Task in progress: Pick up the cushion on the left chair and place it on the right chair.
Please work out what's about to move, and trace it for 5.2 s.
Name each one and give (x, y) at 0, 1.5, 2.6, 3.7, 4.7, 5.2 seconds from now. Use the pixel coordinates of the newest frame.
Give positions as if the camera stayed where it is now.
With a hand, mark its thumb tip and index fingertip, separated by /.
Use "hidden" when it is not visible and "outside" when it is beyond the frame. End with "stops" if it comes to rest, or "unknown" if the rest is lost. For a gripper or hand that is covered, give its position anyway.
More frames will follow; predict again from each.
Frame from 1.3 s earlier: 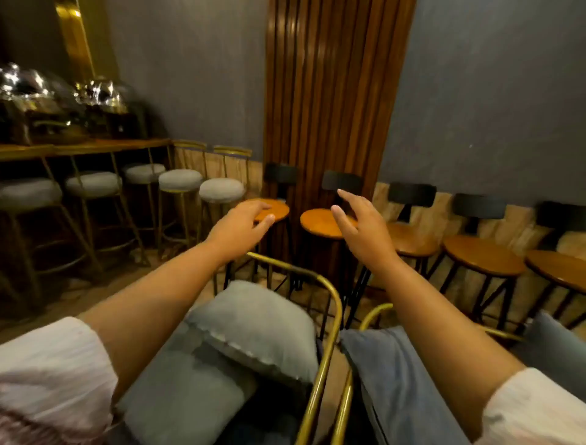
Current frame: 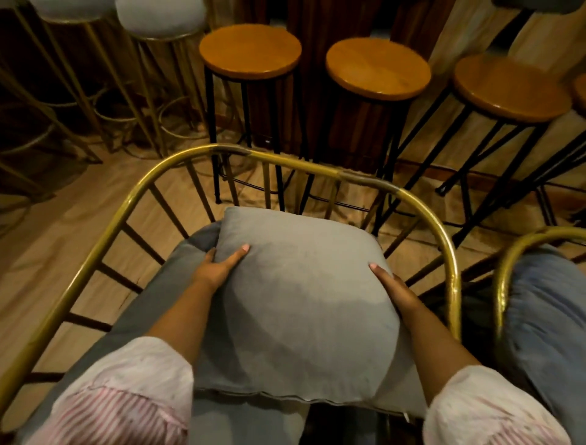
plump light gray cushion: (302, 307) outside outside stops
flat gray cushion: (245, 420) (245, 420) (245, 420) (216, 387) (260, 373) (265, 365)
left hand: (245, 242)/(219, 246) outside outside (118, 323)/(112, 313) (176, 343)/(155, 322) (203, 353)/(159, 316)
right hand: (370, 261)/(377, 267) outside outside (289, 342)/(310, 336) (320, 346)/(347, 330) (321, 344)/(348, 331)

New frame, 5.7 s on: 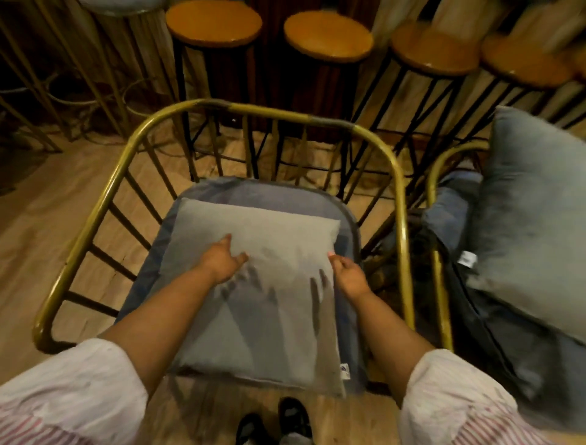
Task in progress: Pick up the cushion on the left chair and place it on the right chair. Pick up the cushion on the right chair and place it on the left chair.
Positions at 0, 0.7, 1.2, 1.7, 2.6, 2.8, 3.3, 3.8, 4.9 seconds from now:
plump light gray cushion: (542, 225) (542, 225) (555, 247) outside (329, 138) (297, 95) (271, 102) (262, 136) (348, 132)
left hand: (246, 251)/(226, 232) (544, 196)/(507, 168) (567, 180)/(506, 154) (584, 173)/(516, 153) (264, 99)/(205, 71) (242, 101)/(198, 70) (229, 116)/(183, 92) (228, 144)/(191, 135) (508, 181)/(493, 182)
right hand: (330, 254)/(325, 264) outside outside outside (413, 106)/(415, 105) (365, 105)/(396, 90) (315, 144)/(363, 112) (305, 168)/(337, 144) (577, 210)/(575, 199)

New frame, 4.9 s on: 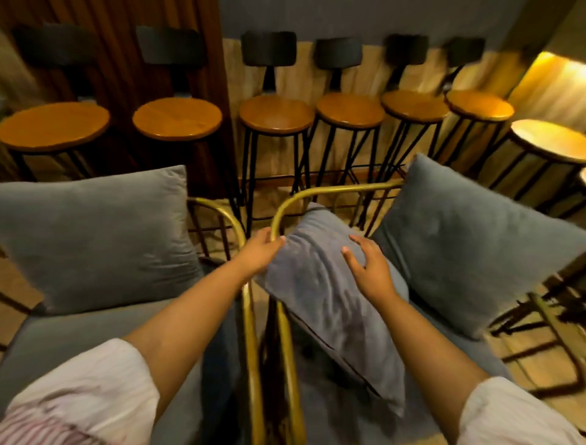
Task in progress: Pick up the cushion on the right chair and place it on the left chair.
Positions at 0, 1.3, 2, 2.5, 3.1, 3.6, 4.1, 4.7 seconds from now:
gray cushion with small dark spot: (472, 248) (450, 244) (457, 240) (488, 231) (497, 253) (506, 251) (549, 223) (390, 231)
left hand: (284, 238)/(283, 238) (441, 192)/(411, 186) (442, 189)/(418, 188) (475, 198)/(449, 191) (464, 203)/(437, 202) (467, 199)/(443, 204) (496, 145)/(451, 162) (289, 153)/(246, 178)
right hand: (344, 248)/(349, 236) (512, 245)/(575, 248) (531, 234)/(584, 243) (563, 194)/outside outside outside outside (513, 144)/(502, 146)

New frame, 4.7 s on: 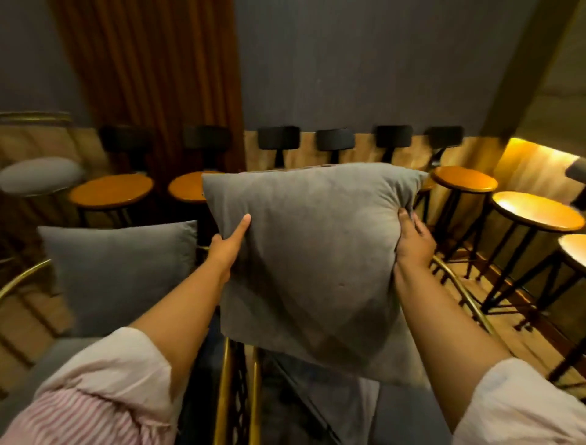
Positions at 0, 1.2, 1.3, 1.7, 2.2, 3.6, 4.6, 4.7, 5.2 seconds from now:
gray cushion with small dark spot: (316, 266) (91, 357) (95, 359) (99, 363) (240, 376) stops
blue-gray cushion: (330, 395) (330, 395) (330, 395) (330, 395) (330, 395) (328, 343) (377, 396) (377, 398) (372, 402)
left hand: (247, 211)/(229, 228) (63, 339)/(20, 333) (70, 340)/(26, 334) (71, 335)/(32, 326) (207, 303)/(202, 300) (316, 282)/(288, 280) (346, 378)/(307, 363) (349, 382)/(307, 366) (353, 383)/(305, 373)
right hand: (399, 210)/(403, 211) (152, 279)/(183, 278) (151, 283)/(187, 280) (165, 314)/(183, 301) (292, 335)/(286, 333) (371, 336)/(387, 353) (421, 369)/(440, 354) (424, 372)/(443, 357) (421, 375)/(444, 366)

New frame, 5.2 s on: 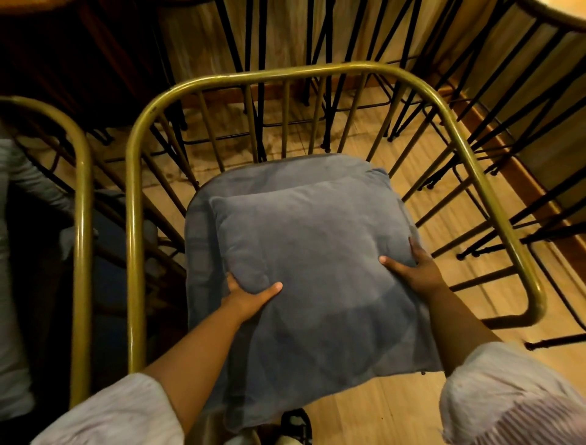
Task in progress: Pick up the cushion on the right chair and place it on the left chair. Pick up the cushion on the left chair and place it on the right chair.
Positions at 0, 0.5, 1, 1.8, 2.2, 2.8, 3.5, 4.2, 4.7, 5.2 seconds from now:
gray cushion with small dark spot: (11, 339) (11, 339) (11, 339) outside outside (301, 193) (311, 50) (297, 100) (297, 106) (310, 91)
blue-gray cushion: (320, 284) (309, 289) stops
left hand: (285, 282)/(230, 270) (160, 263)/(138, 241) outside outside unknown
right hand: (381, 254)/(412, 236) (241, 239)/(253, 227) outside outside outside (460, 98)/(465, 86) (392, 19)/(419, 21) (355, 106)/(378, 94) (364, 101)/(380, 101) (350, 98)/(351, 87)

